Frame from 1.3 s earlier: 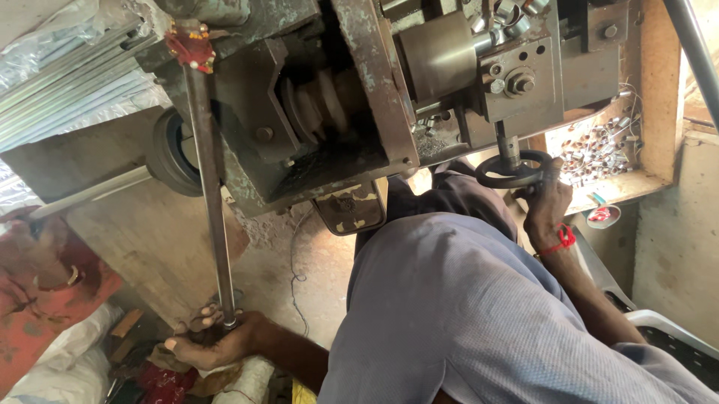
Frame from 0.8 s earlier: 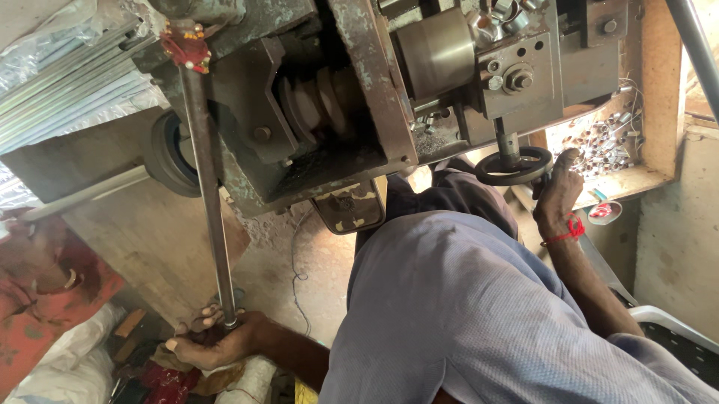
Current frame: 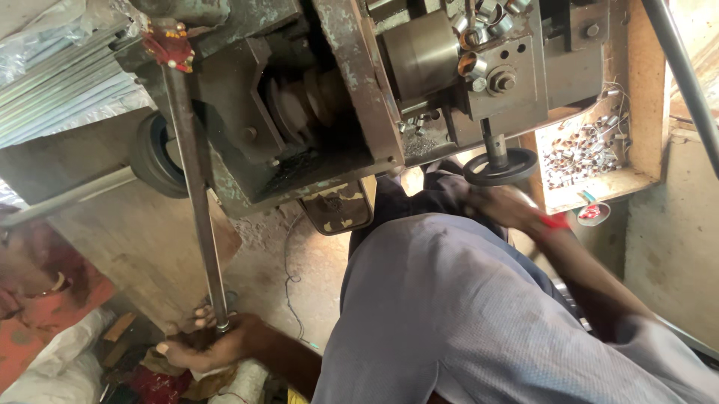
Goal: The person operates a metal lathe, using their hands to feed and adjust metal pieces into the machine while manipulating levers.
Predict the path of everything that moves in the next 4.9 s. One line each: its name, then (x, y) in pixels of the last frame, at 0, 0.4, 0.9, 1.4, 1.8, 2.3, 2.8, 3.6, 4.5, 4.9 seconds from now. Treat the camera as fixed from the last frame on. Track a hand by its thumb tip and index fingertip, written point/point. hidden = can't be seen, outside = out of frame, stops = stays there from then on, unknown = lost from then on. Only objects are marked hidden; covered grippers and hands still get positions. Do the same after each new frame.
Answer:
left hand: (194, 321)/(166, 345) (153, 346)/(160, 334) (177, 332)/(151, 343) (190, 316)/(163, 344) (172, 333)/(157, 331) (186, 321)/(159, 343) (197, 313)/(157, 349) (183, 322)/(155, 341) (190, 322)/(165, 343) (185, 320)/(159, 343)
right hand: (493, 192)/(483, 201) (475, 188)/(470, 186) (488, 187)/(480, 196) (562, 156)/(527, 189) (567, 152)/(536, 187) (475, 176)/(473, 174) (491, 169)/(485, 157) (504, 183)/(491, 200) (565, 151)/(531, 185) (469, 179)/(474, 185)

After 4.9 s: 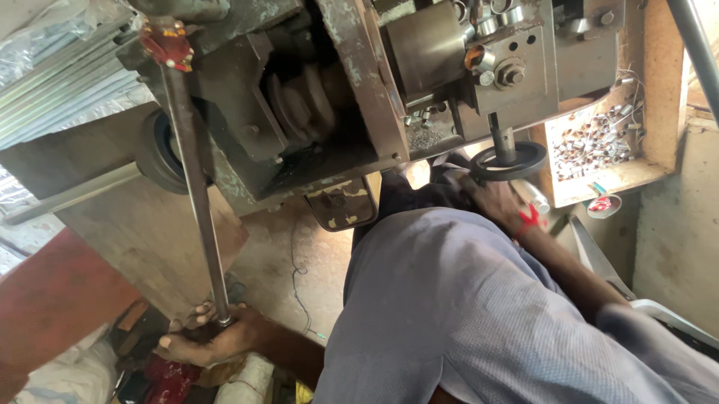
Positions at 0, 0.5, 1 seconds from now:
black lathe handwheel: (508, 160) (500, 163) (489, 160)
left hand: (191, 316)/(165, 338) (194, 316)/(155, 346) (222, 310)/(204, 319)
right hand: (475, 176)/(480, 182) (492, 173)/(489, 163) (489, 167)/(486, 156)

